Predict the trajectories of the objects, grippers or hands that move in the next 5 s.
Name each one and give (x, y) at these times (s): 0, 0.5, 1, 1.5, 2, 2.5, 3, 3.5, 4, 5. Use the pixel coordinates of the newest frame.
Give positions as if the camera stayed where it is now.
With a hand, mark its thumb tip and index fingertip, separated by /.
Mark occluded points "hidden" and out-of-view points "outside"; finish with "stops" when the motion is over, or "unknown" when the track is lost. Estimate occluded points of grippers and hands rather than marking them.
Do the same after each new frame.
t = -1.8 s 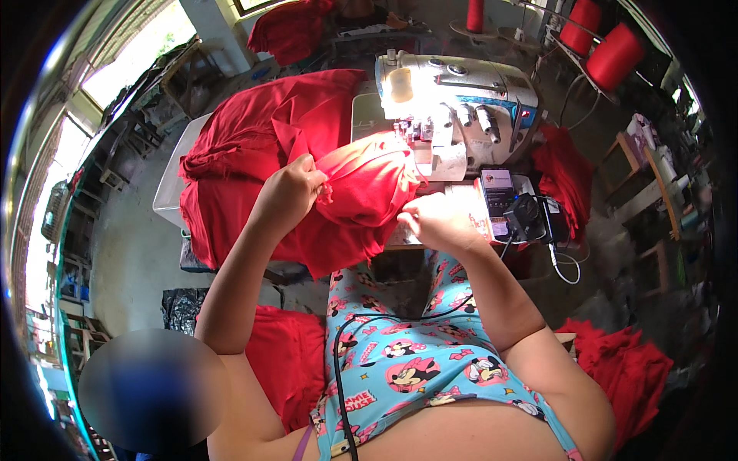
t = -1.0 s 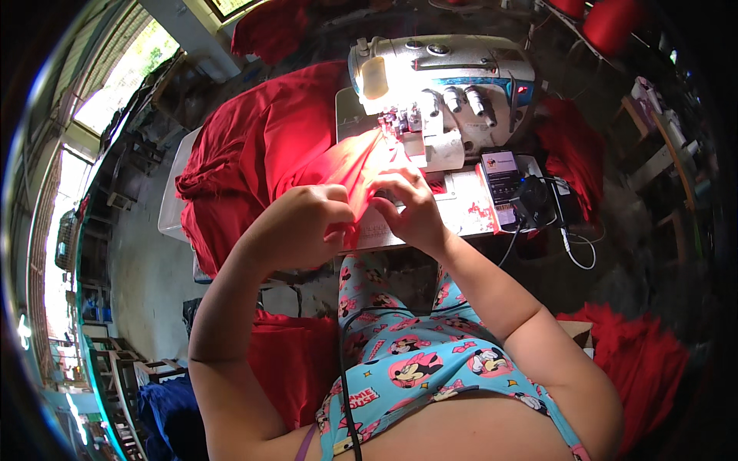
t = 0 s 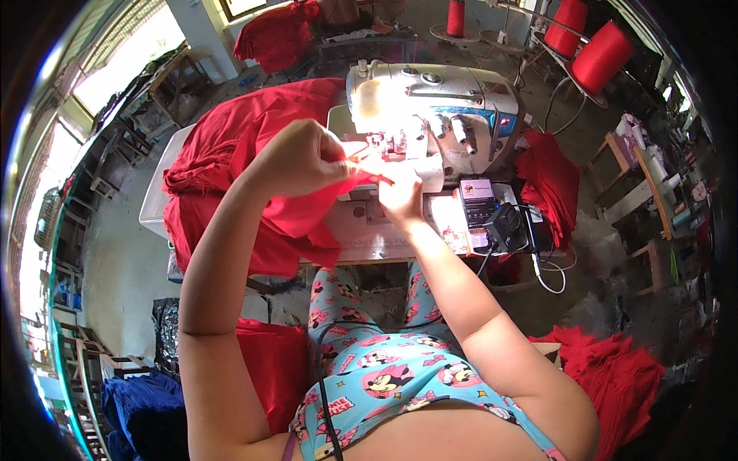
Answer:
red shirt: (302, 207) (320, 181) (314, 171) (307, 175) (305, 172) (314, 168) (312, 166) (298, 191) (297, 192) (277, 213)
left hand: (344, 172)/(332, 173) (373, 218)/(371, 215) (384, 166)/(373, 164) (370, 178)/(364, 141) (355, 198)/(373, 188) (363, 193)/(380, 174) (358, 183)/(372, 169) (364, 200)/(364, 196) (363, 195)/(377, 192) (219, 134)/(233, 135)
right hand: (384, 179)/(377, 171) (382, 212)/(378, 193) (401, 214)/(405, 205) (378, 159)/(371, 147) (390, 213)/(382, 199) (393, 207)/(384, 193) (390, 196)/(381, 186) (316, 273)/(308, 250) (396, 205)/(393, 198) (364, 245)/(357, 213)

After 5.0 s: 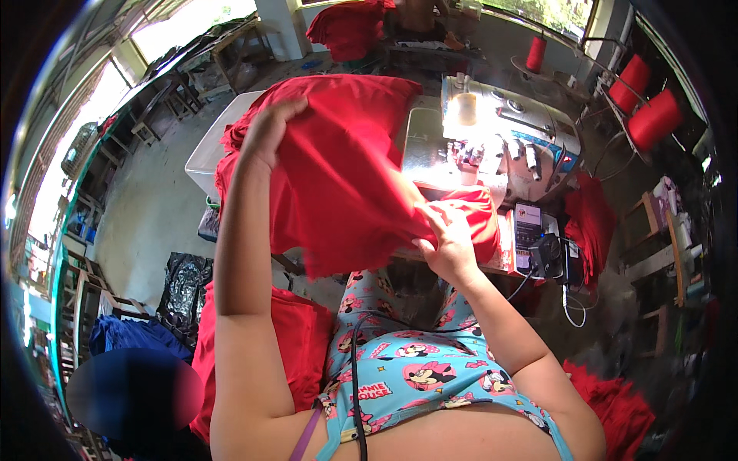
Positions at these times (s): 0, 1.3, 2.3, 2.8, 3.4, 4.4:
red shirt: (344, 190) (363, 210) (361, 219) (377, 220) (384, 222) (429, 201)
left hand: (302, 99)/(313, 105) (307, 243)/(297, 241) (305, 230)/(306, 213) (354, 195)/(351, 187) (347, 205)/(362, 177) (375, 242)/(385, 235)
right hand: (419, 241)/(420, 209) (396, 224)/(405, 222) (385, 199)/(375, 184) (401, 205)/(400, 194) (401, 216)/(406, 199) (634, 187)/(631, 184)

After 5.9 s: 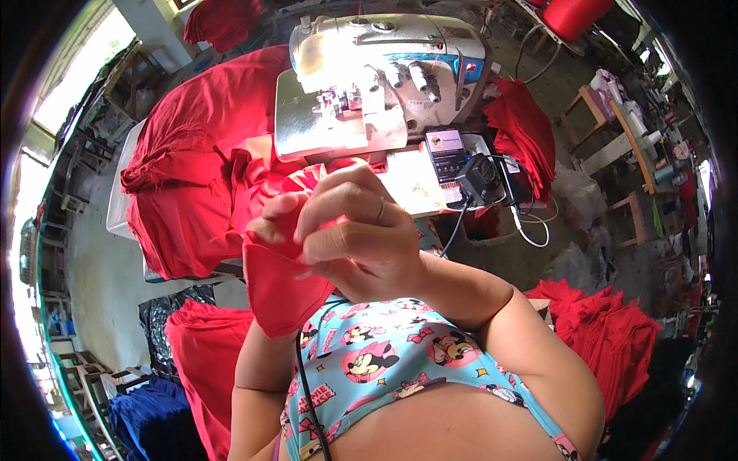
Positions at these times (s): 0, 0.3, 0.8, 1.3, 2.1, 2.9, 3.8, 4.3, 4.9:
red shirt: (277, 184) (277, 184) (277, 184) (232, 196) (231, 192) (202, 200) (177, 212) (204, 199) (226, 165)
small red fabric sleeve piece: (283, 271) (292, 270) (285, 239) (307, 234) (311, 240) (287, 245) (277, 246) (283, 245) (263, 245)
left hand: (242, 237)/(258, 238) (264, 274)/(256, 267) (254, 204)/(249, 204) (275, 216)/(267, 215) (285, 212)/(274, 214) (261, 205)/(250, 197) (248, 236)/(236, 240) (245, 232)/(240, 248) (211, 222)/(216, 221)
right hand: (291, 274)/(307, 254) (348, 277)/(354, 253) (293, 196)/(298, 188) (316, 201)/(323, 194) (295, 208)/(300, 189) (276, 213)/(273, 204) (245, 221)/(238, 215) (255, 217)/(250, 208) (236, 212)/(238, 202)

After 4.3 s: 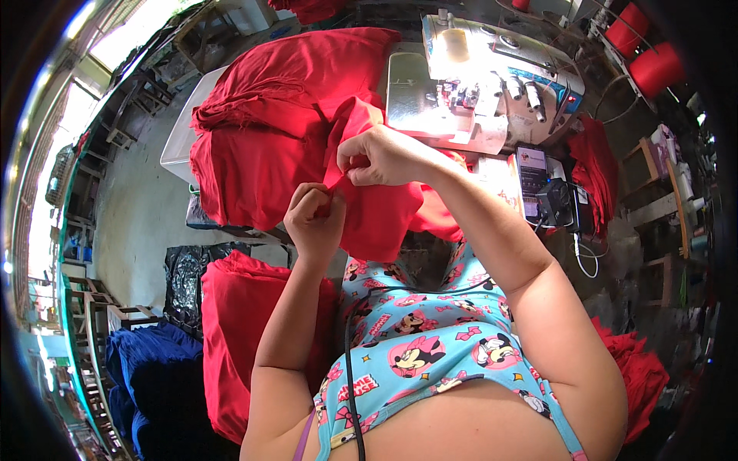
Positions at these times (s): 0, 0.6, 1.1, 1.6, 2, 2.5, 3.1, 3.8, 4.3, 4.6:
red shirt: (363, 133) (377, 116) (408, 171) (410, 164) (397, 175) (408, 172) (421, 175) (429, 162) (383, 179) (393, 175)
small red fabric sleeve piece: (375, 213) (351, 209) (394, 164) (399, 150) (407, 148) (412, 126) (425, 133) (425, 108) (397, 108) (399, 98)
left hand: (337, 192)/(328, 206) (299, 173)/(303, 174) (417, 109)/(404, 109) (421, 98)/(414, 87) (423, 99)/(419, 85) (398, 142)/(408, 130) (429, 111)/(437, 105) (432, 115)/(430, 109) (419, 156)/(420, 156) (397, 140)/(385, 132)
right hand: (355, 179)/(350, 169) (335, 169)/(339, 159) (424, 134)/(429, 135) (441, 124)/(444, 128) (446, 127)/(447, 127) (455, 150)/(455, 144) (452, 145)/(448, 137) (459, 124)/(446, 105) (448, 94)/(437, 85) (462, 152)/(451, 137)

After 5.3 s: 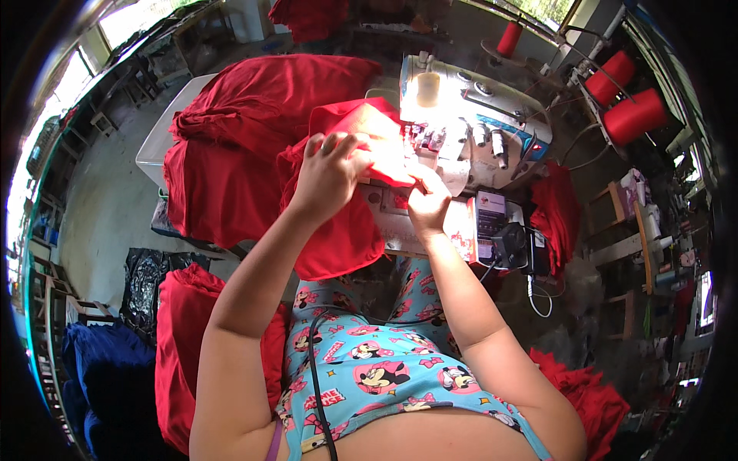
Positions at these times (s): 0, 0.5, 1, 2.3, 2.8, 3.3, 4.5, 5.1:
red shirt: (334, 219) (338, 204) (345, 216) (331, 204) (332, 209) (334, 216) (353, 215) (355, 224)
small red fabric sleeve piece: (369, 136) (383, 148) (378, 136) (408, 186) (410, 149) (401, 180) (390, 194) (393, 201)
left hand: (365, 164)/(370, 159) (374, 120)/(389, 118) (364, 166)/(356, 112) (349, 172)/(341, 160) (351, 207)/(341, 196) (388, 206)/(378, 195) (394, 192)/(397, 177) (402, 185)/(401, 166)
right hand: (416, 185)/(409, 169) (408, 162)/(410, 147) (398, 150)/(407, 129) (415, 190)/(419, 191) (411, 133)/(397, 122) (385, 206)/(378, 199) (410, 207)/(417, 182) (430, 199)/(437, 192)

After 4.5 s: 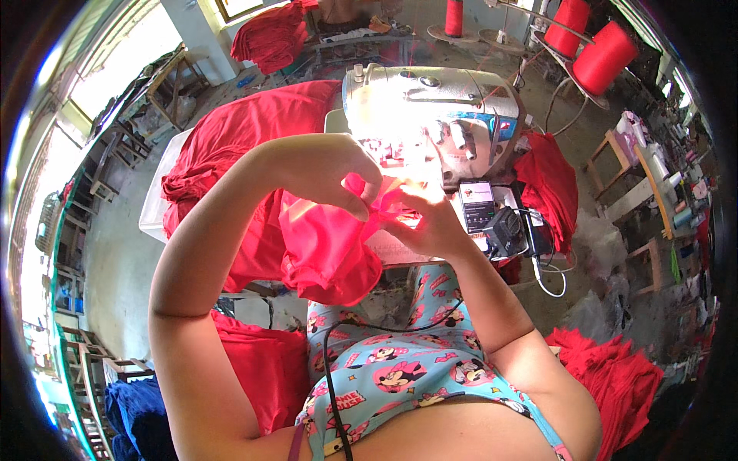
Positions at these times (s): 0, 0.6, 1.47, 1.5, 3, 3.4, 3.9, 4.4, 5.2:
red shirt: (326, 248) (328, 257) (329, 251) (325, 246) (303, 228) (309, 194) (309, 195) (314, 204) (344, 223)
small red fabric sleeve piece: (357, 219) (359, 227) (353, 224) (347, 216) (349, 177) (348, 183) (334, 152) (340, 165) (345, 176)
left hand: (357, 218)/(357, 202) (361, 210)/(357, 191) (361, 216)/(347, 209) (353, 205)/(338, 200) (342, 164)/(317, 162) (369, 241)/(358, 234) (368, 179)/(369, 176) (378, 200)/(372, 184) (312, 227)/(311, 225)
right hand: (384, 224)/(385, 198) (397, 214)/(404, 205) (378, 214)/(378, 208) (374, 222)/(377, 217) (381, 184)/(377, 174) (383, 228)/(371, 210) (386, 191)/(380, 180) (332, 250)/(339, 240) (395, 223)/(403, 224)

